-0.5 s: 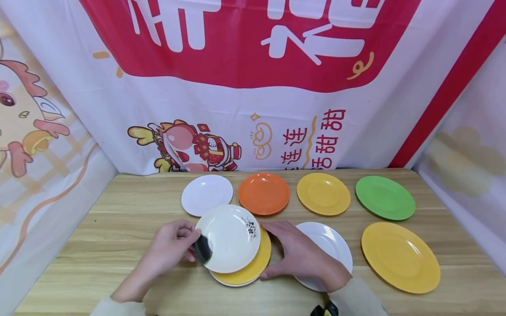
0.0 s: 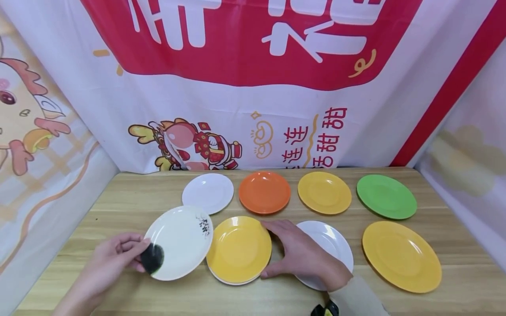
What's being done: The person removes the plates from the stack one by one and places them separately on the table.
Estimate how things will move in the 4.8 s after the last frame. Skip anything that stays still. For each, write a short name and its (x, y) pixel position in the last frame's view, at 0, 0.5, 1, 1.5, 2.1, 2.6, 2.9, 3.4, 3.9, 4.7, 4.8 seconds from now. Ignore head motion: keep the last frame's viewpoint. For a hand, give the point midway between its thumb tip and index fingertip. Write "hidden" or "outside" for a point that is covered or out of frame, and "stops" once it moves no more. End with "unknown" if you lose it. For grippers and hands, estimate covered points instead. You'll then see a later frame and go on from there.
cream plate with dark patch and floral print: (178, 243) (168, 253) stops
small yellow plate: (239, 249) (239, 249) (239, 249) (239, 249) (239, 249) (239, 249) (238, 249) (237, 251) (232, 246) (231, 239) (231, 239)
left hand: (149, 242) (141, 252) (142, 247) (131, 229) (199, 263) (211, 272) (213, 271) (214, 271) (207, 255) (203, 240) (202, 239)

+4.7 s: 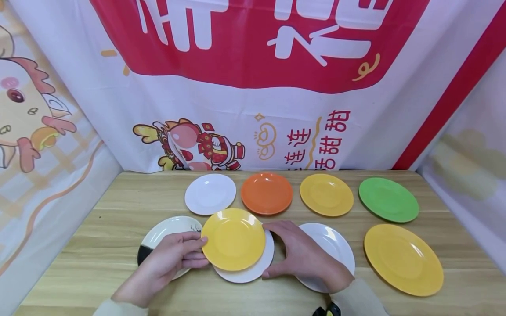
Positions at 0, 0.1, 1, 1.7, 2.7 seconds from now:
small yellow plate: (233, 240) (233, 239) (192, 203) (152, 198) (148, 204)
left hand: (206, 239) (205, 238) (163, 211) (131, 210) (129, 218)

